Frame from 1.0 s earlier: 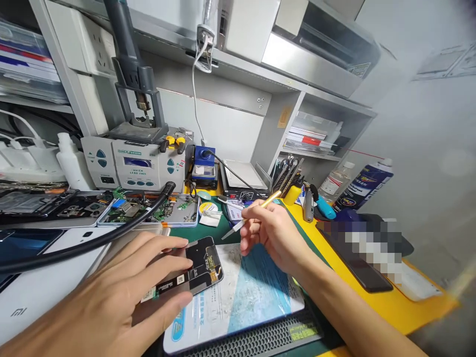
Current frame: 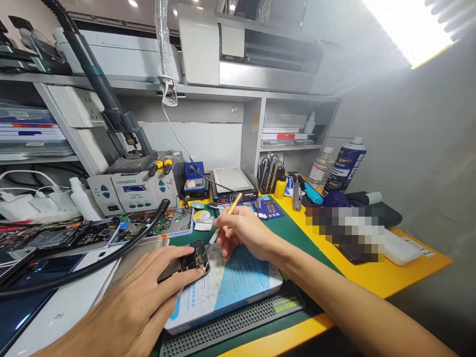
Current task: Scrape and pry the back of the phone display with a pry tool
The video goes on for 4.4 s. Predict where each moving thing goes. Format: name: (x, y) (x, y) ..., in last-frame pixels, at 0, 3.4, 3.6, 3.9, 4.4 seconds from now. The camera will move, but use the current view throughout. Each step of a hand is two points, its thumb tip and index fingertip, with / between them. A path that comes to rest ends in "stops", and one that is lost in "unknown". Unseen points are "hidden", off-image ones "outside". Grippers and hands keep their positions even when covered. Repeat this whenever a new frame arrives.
left hand: (166, 282)/(199, 270) (176, 209)/(173, 220) (173, 208)/(167, 226) (167, 216)/(167, 233) (172, 233)/(175, 245)
right hand: (208, 229)/(216, 229) (206, 228)/(225, 224) stops

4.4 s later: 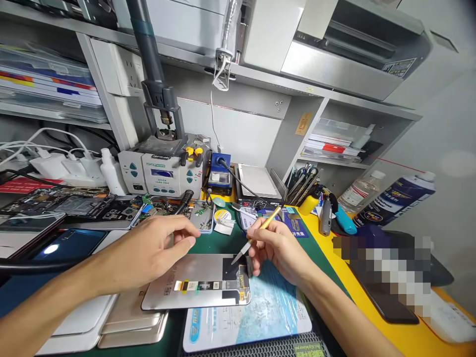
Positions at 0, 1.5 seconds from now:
phone display panel: (196, 281) (220, 273)
gold-handled pry knife: (257, 235) (272, 224)
left hand: (195, 236)/(195, 246) (199, 273)/(185, 292)
right hand: (239, 237)/(255, 238) (255, 216)/(253, 232)

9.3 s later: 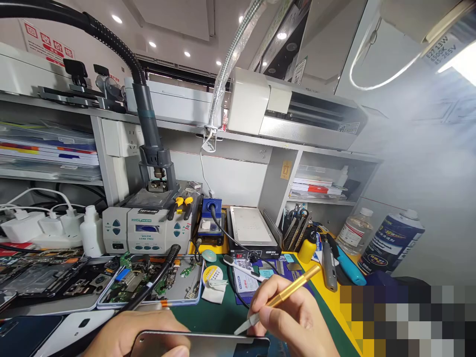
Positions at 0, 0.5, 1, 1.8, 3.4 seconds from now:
gold-handled pry knife: hidden (276, 301) (276, 306) (272, 311) (261, 334)

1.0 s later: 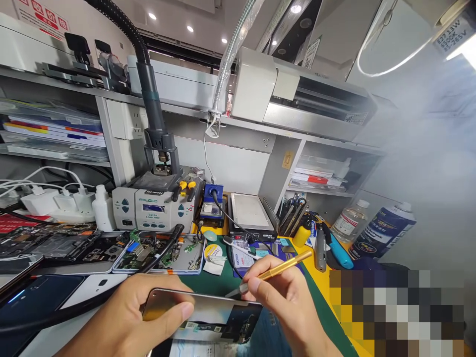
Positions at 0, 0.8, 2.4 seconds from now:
gold-handled pry knife: (269, 275) (265, 278) (254, 296)
left hand: (192, 299)/(173, 326) (201, 306)/(185, 330) (194, 266)/(191, 270)
right hand: (243, 271)/(243, 287) (237, 275)/(235, 288) (208, 325)/(223, 285)

